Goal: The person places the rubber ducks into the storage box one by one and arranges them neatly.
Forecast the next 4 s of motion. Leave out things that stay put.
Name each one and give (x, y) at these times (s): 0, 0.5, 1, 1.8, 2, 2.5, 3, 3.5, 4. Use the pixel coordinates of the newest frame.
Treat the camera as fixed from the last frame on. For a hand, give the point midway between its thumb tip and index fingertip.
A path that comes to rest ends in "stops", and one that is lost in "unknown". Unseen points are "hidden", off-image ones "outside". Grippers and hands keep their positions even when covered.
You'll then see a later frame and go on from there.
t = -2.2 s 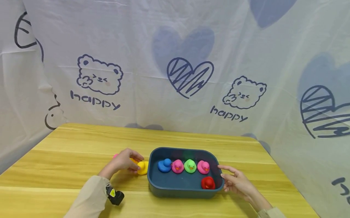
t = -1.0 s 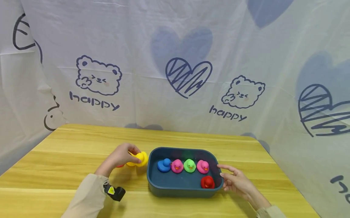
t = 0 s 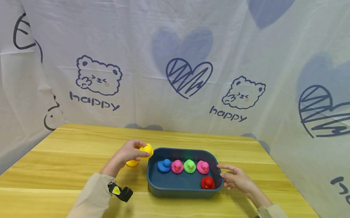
yellow rubber duck: (147, 151) (158, 152) (171, 155) (185, 162) (188, 164) (192, 170) (193, 176) (193, 180) (194, 183)
left hand: (149, 148) (160, 149) (172, 152) (185, 160) (187, 161) (190, 165) (190, 169) (190, 175) (190, 177)

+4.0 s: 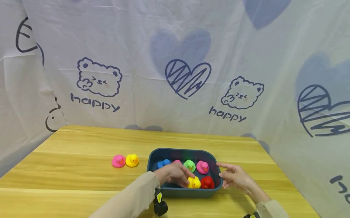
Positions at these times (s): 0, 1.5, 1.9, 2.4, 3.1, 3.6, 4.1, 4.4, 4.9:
left hand: (190, 177) (189, 173) (185, 163) (176, 156) (154, 146) (143, 146) (137, 147) (137, 149) (136, 152)

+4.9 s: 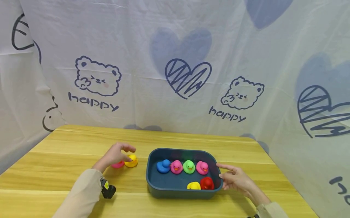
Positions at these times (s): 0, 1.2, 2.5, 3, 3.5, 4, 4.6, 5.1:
yellow rubber duck: (131, 161) (135, 151) (163, 155) (174, 165) (178, 175) (182, 180) (182, 183) (182, 185)
left hand: (135, 153) (139, 146) (165, 150) (173, 160) (178, 170) (181, 176) (180, 178) (179, 179)

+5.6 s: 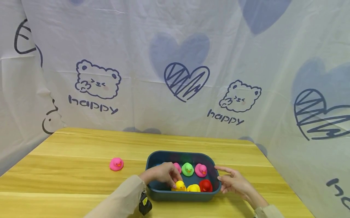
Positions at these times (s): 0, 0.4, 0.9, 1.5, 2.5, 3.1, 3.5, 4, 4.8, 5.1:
left hand: (178, 182) (179, 182) (177, 178) (173, 168) (149, 151) (134, 149) (125, 148) (120, 153) (120, 159) (120, 158)

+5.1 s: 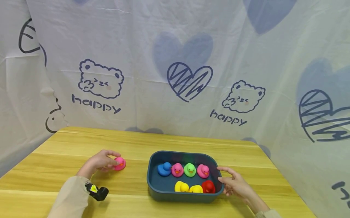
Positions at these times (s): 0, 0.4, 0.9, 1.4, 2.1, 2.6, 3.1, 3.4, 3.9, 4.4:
pink rubber duck: (119, 163) (120, 164) (123, 161) (130, 155) (142, 150) (157, 152) (168, 167) (171, 176) (170, 185) (168, 186)
left hand: (122, 158) (124, 160) (125, 157) (133, 152) (143, 148) (158, 150) (169, 164) (171, 173) (167, 179) (166, 175)

